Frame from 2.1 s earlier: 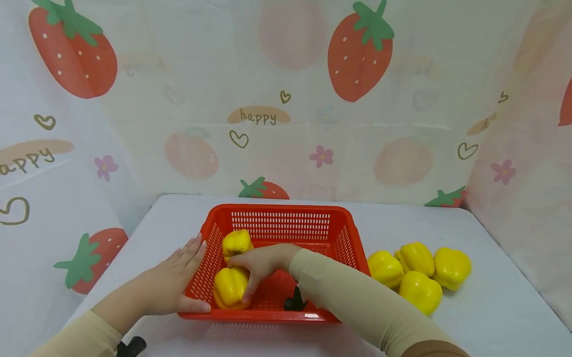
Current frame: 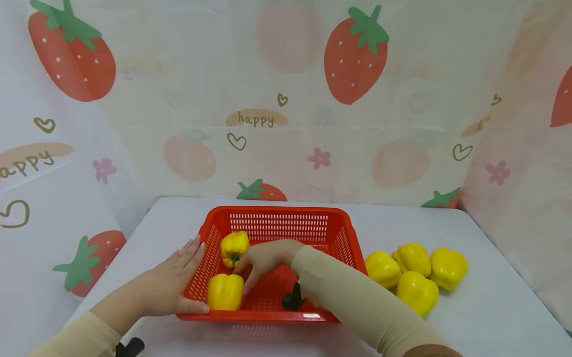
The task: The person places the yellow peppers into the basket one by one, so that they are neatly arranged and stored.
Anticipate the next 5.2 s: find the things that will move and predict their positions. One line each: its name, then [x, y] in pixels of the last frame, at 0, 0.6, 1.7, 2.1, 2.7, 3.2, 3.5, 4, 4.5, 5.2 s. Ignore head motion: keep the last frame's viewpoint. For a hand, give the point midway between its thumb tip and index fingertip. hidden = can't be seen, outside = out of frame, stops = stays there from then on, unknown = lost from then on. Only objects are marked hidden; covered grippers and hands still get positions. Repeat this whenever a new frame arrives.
right hand: [238, 279] [237, 260] [277, 222] [306, 216] [347, 214] [380, 229] [391, 242] [406, 257] [414, 269] [415, 281]

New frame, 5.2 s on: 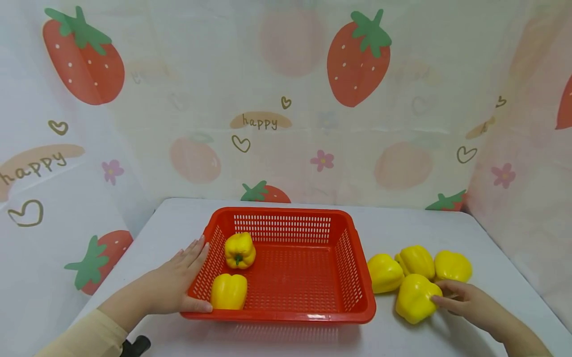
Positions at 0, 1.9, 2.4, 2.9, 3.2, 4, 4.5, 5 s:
yellow bell pepper: [417, 298] [415, 303] [416, 302] [415, 303] [419, 302] [422, 288] [418, 271] [401, 249]
right hand: [418, 284] [406, 288] [406, 289] [407, 289] [411, 287] [415, 277] [414, 263] [402, 243]

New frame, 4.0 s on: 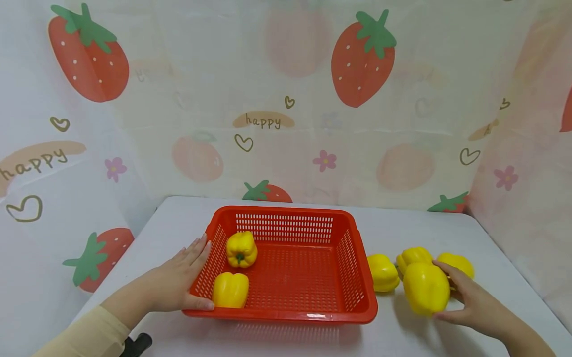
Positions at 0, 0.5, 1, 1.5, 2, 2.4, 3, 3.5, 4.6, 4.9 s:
yellow bell pepper: [426, 289] [424, 272] [412, 251] [383, 238] [353, 229] [323, 229] [291, 232] [273, 246] [265, 274] [266, 279]
right hand: [417, 278] [416, 264] [404, 244] [378, 231] [350, 223] [320, 222] [290, 226] [273, 240] [265, 265] [266, 270]

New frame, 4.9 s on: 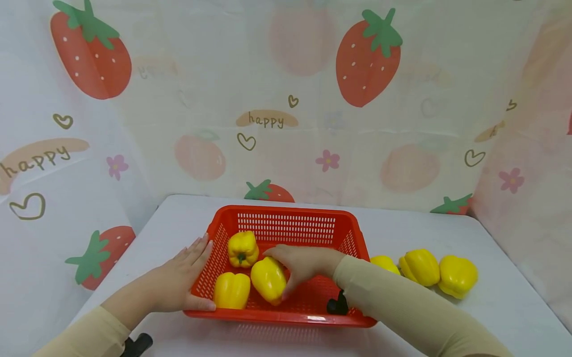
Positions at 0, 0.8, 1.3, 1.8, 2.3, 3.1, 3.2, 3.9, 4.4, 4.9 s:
right hand: [268, 270] [267, 274] [269, 270] [270, 275] [271, 268] [290, 239] [296, 236] [344, 219] [373, 225] [397, 233]

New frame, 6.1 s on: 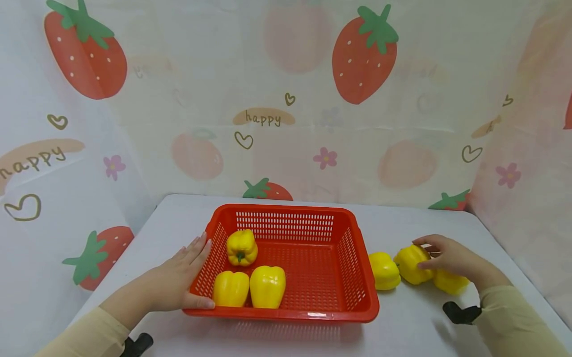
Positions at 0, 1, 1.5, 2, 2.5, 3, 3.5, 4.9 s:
yellow bell pepper: [415, 265] [415, 269] [412, 274] [413, 282] [419, 286] [416, 284] [417, 278] [405, 234]
right hand: [401, 249] [397, 257] [400, 265] [392, 267] [401, 270] [403, 275] [405, 269] [395, 229]

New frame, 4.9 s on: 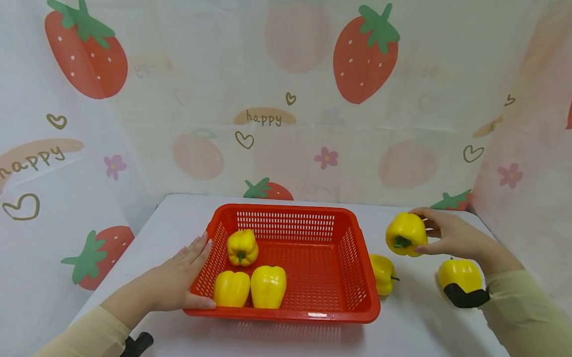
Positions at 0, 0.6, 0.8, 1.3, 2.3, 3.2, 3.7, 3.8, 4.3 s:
yellow bell pepper: [407, 234] [381, 222] [369, 220] [343, 216] [297, 218] [276, 229] [272, 235] [271, 236] [271, 244]
right hand: [396, 229] [373, 218] [362, 216] [338, 213] [295, 216] [276, 225] [272, 231] [271, 231] [269, 240]

